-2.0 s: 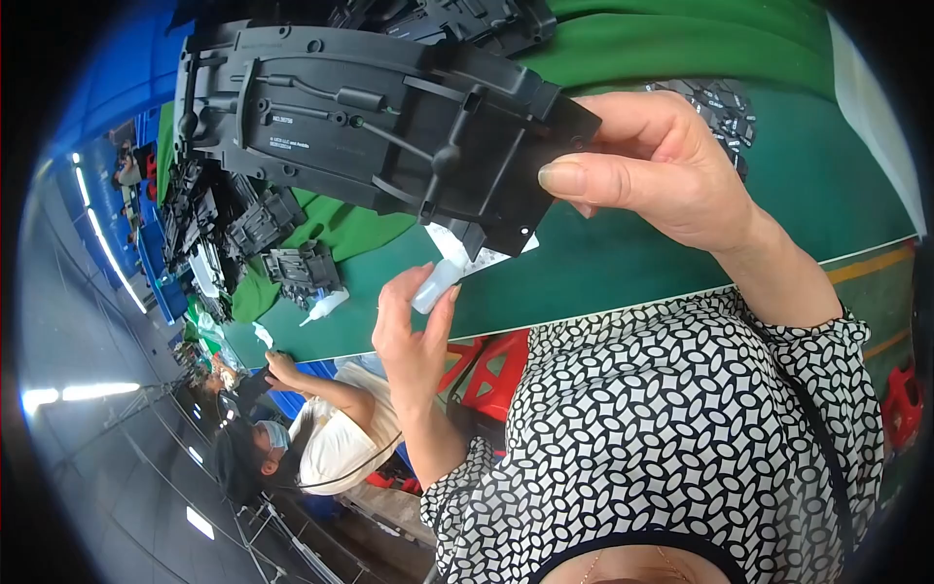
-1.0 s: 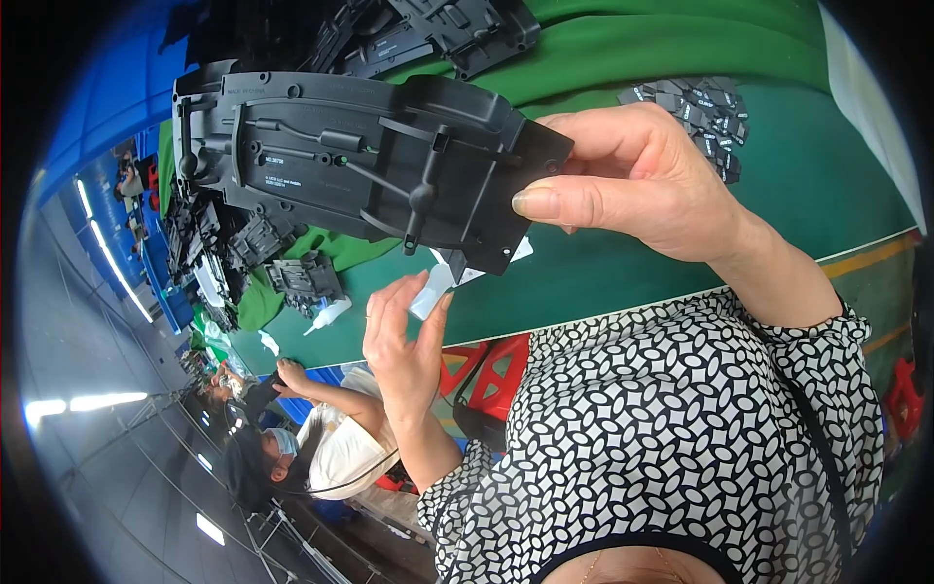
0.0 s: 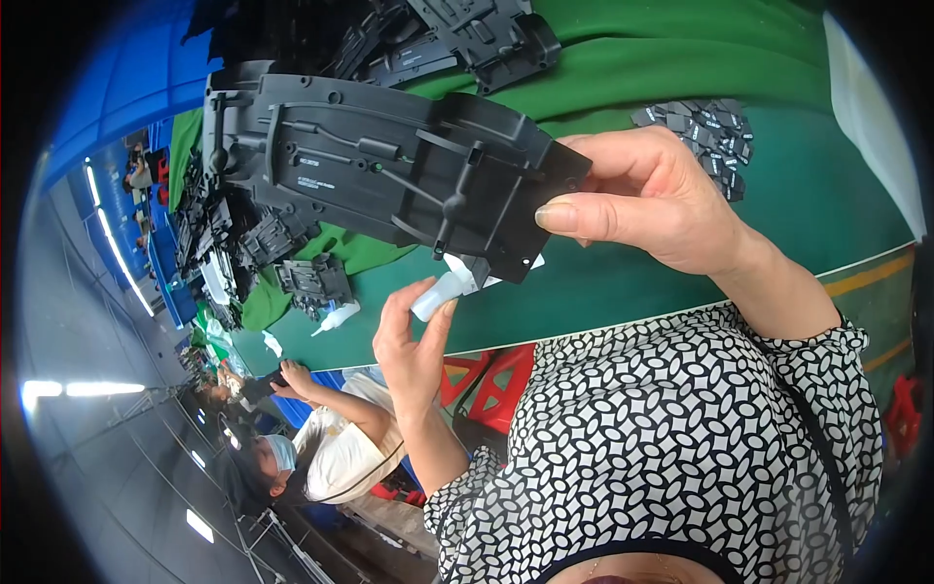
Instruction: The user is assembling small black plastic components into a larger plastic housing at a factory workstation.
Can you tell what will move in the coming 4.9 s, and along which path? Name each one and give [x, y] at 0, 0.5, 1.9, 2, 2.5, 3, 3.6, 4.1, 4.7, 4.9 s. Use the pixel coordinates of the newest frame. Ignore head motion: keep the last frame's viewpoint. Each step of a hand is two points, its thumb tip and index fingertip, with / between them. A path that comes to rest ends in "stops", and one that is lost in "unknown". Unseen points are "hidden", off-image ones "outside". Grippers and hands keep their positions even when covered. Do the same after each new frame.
black plastic toy car chassis: [382, 168] [385, 150] [400, 152] [394, 187] [352, 243] [367, 236] [358, 235] [365, 232] [288, 260] [237, 255]
small white glue bottle: [444, 292] [408, 302] [372, 302] stops
left hand: [448, 307]/[427, 287] [419, 313]/[403, 279] [417, 325]/[398, 300] [364, 312]/[382, 242] [312, 296]/[322, 216] unknown
right hand: [548, 220]/[574, 230] [562, 204]/[553, 207] [561, 207]/[551, 212] [548, 240]/[540, 246] [512, 273]/[512, 265] [512, 253]/[459, 254] [508, 290]/[448, 301] [520, 290]/[466, 296] [364, 212]/[328, 224] [259, 205]/[256, 194]

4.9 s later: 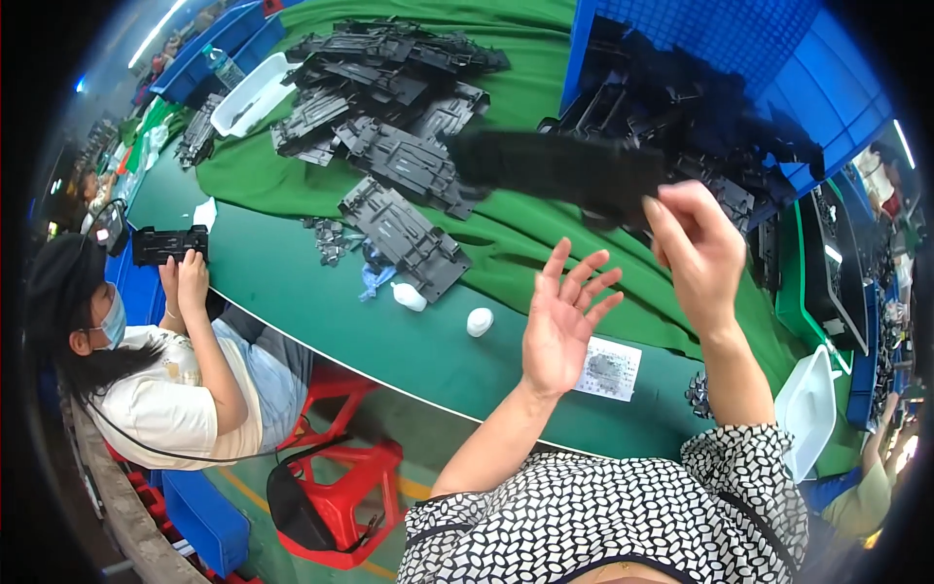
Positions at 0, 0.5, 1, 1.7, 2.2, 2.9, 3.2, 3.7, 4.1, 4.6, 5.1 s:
black plastic toy car chassis: [558, 172] [449, 155] stops
black plastic toy car chassis: [733, 201] [733, 201] [733, 201] [726, 289] [620, 345] [547, 315] [538, 325] [531, 321] [526, 315] [529, 314] [536, 316]
small black plastic tab: hidden hidden hidden hidden hidden [730, 374] [722, 378] [652, 368] [618, 369] [614, 374] [617, 359]
left hand: [532, 274]/[573, 243] [526, 295]/[533, 262] [539, 292]/[540, 259] [612, 328]/[604, 281] [648, 339]/[597, 255] [538, 345]/[575, 287] [524, 340]/[556, 284] [469, 332]/[547, 279] [460, 333]/[552, 280] [471, 331]/[546, 276] unknown
right hand: [645, 209]/[649, 203] [508, 178]/[510, 168] [747, 251]/[740, 249] [723, 316]/[716, 325] [678, 413]/[645, 441] [731, 380]/[735, 373] [729, 380]/[721, 375] [663, 371]/[660, 366] [637, 380]/[633, 371] [634, 387]/[629, 376] [629, 366]/[630, 359]

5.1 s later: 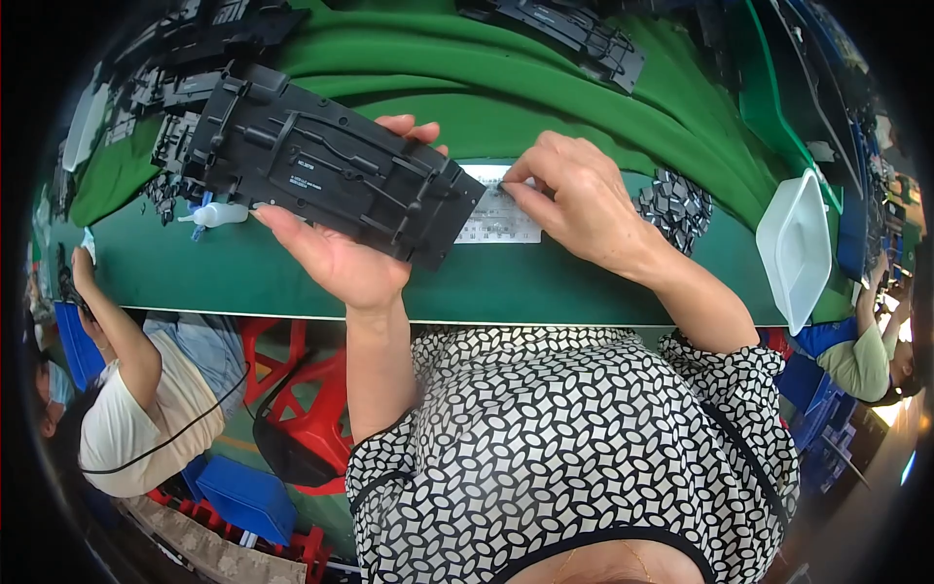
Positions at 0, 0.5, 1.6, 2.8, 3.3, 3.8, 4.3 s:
black plastic toy car chassis: [338, 168] [348, 166] [390, 155] [369, 167] [374, 163] [365, 165] [362, 157]
small black plastic tab: [502, 187] [529, 195] [523, 221] [475, 223] [477, 221] [485, 221] [489, 215]
small black plastic tab: hidden hidden hidden hidden [691, 189] [607, 190] [559, 191]
right hand: [522, 193]/[524, 183] [546, 196]/[543, 191] [564, 251]/[555, 237] [684, 199]/[686, 194] [697, 190]/[691, 187] [628, 185]/[611, 183] [574, 187]/[557, 177]

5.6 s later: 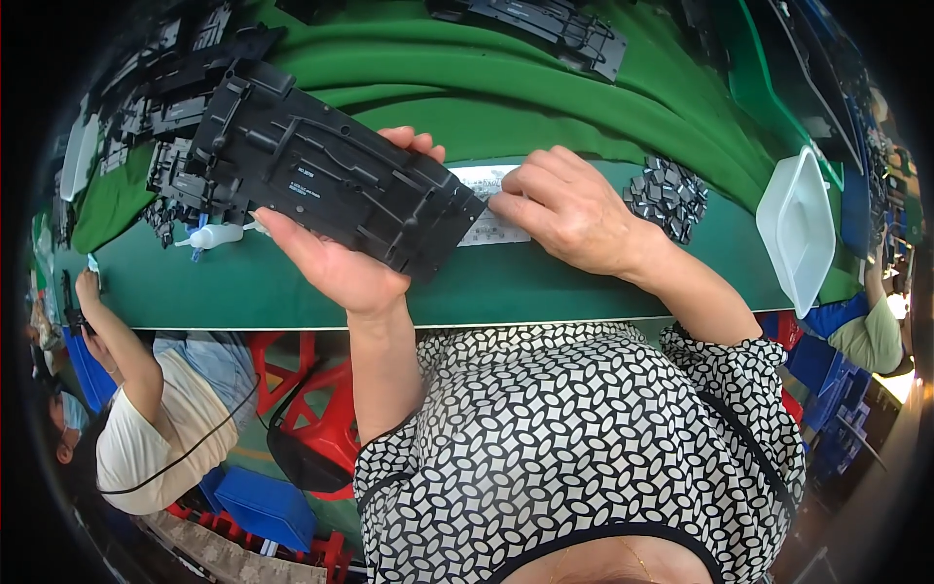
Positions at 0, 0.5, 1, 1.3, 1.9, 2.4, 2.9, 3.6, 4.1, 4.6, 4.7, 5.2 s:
black plastic toy car chassis: [336, 168] [338, 163] [353, 158] [377, 146] [388, 146] [394, 144] [381, 141] [334, 177] [324, 184] [335, 216] [334, 213] [342, 163]
small black plastic tab: [473, 206] [479, 204] [478, 208] [484, 199] [478, 202] [479, 203] [470, 199] [480, 182] [499, 182] [518, 205] [519, 201] [487, 230]
small black plastic tab: [487, 203] [503, 198] [524, 208] [488, 245] [439, 273] [433, 270] [424, 265] [464, 277] [466, 272] [485, 284] [488, 283] [411, 301]
left hand: [250, 227]/[350, 121] [255, 221]/[358, 117] [268, 200]/[373, 110] [283, 189]/[406, 110] [289, 184]/[414, 110] [292, 186]/[416, 110] [286, 195]/[408, 112] [294, 286]/[362, 116] [272, 299]/[360, 116] [278, 311]/[423, 141] [280, 305]/[427, 135] [251, 166]/[348, 92]
right hand: [526, 219]/[515, 203] [521, 203]/[528, 197] [540, 208]/[544, 206] [511, 248]/[499, 238] [486, 281]/[459, 269] [489, 282]/[454, 267] [482, 272]/[455, 263] [476, 280]/[474, 290] [485, 276]/[482, 284] [527, 221]/[520, 235] [527, 215]/[518, 229] [581, 215]/[572, 232]

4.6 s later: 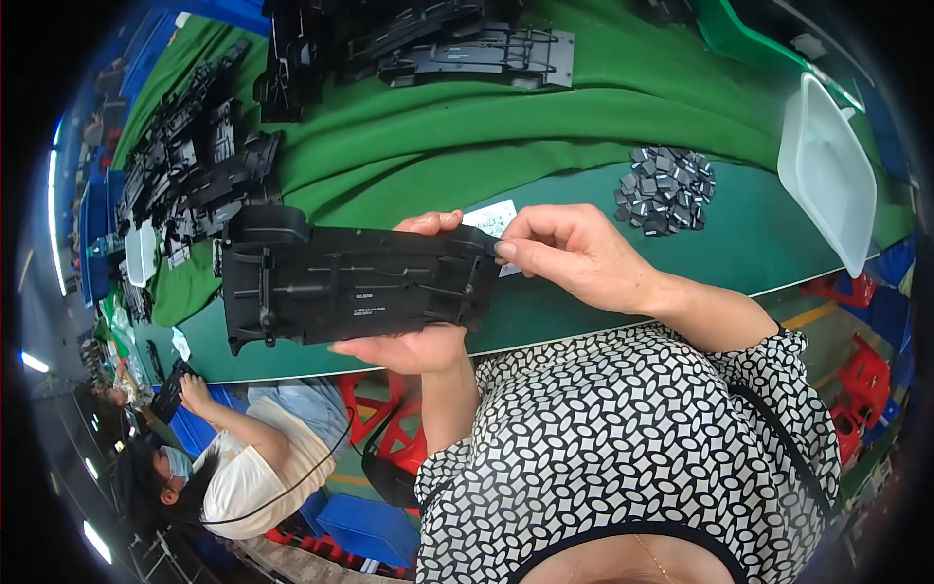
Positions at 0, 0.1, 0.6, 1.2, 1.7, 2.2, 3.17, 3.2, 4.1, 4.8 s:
black plastic toy car chassis: [362, 282] [360, 280] [357, 238] [206, 208] [231, 192] stops
black plastic toy car chassis: [479, 58] [479, 58] [479, 58] [479, 58] [479, 58] [479, 72] [437, 254] [441, 252] [441, 274] [411, 299]
small black plastic tab: [489, 245] [488, 242] [473, 271] hidden hidden hidden hidden hidden hidden hidden
small black plastic tab: [470, 318] [470, 317] [425, 338] hidden hidden hidden hidden hidden hidden hidden
small black plastic tab: hidden hidden hidden hidden hidden hidden hidden hidden [680, 181] [564, 221]
left hand: [326, 360]/[392, 224] [325, 356]/[392, 220] [288, 263]/[338, 192] [167, 224]/[187, 218] [160, 227]/[191, 234] [457, 179]/[488, 191] [339, 294]/[423, 190] [344, 291]/[425, 196] [371, 304]/[434, 226] [354, 336]/[420, 256]
right hand: [507, 253]/[509, 265] [506, 249]/[506, 261] [552, 236]/[554, 251] [597, 202]/[594, 215] [528, 90]/[532, 45] [563, 53]/[553, 39] [542, 285]/[523, 262] [551, 294]/[531, 270] [696, 194]/[689, 178] [577, 218]/[571, 212]

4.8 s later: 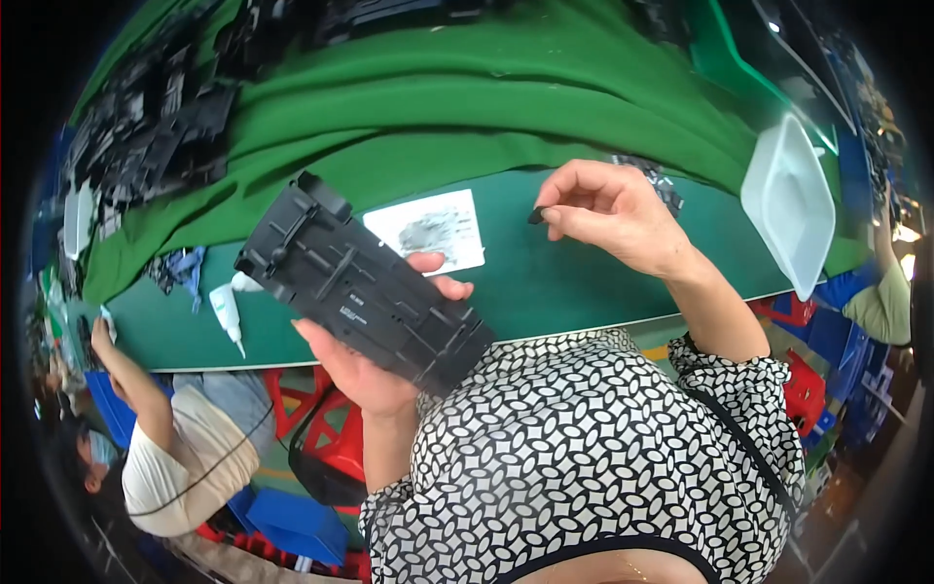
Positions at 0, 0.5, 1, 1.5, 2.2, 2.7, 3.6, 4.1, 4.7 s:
black plastic toy car chassis: [358, 289] [332, 297] [329, 305] [327, 307] [327, 310] [331, 306] [346, 292] stops
small black plastic tab: [537, 216] [484, 213] [450, 213] [427, 215] [420, 218] [435, 239] [472, 240] [502, 291] [495, 306]
left hand: [289, 330]/[371, 240] [278, 331]/[348, 250] [278, 342]/[349, 257] [282, 340]/[348, 255] [282, 341]/[350, 259] [283, 336]/[370, 257] [284, 313]/[350, 232] [280, 338]/[361, 229] [280, 356]/[370, 228]
right hand: [553, 214]/[545, 208] [495, 216]/[477, 206] [468, 213]/[458, 201] [464, 231]/[450, 220] [445, 219]/[449, 211] [454, 233]/[449, 224] [478, 229]/[489, 234] [543, 292]/[527, 286] [538, 317]/[525, 307]

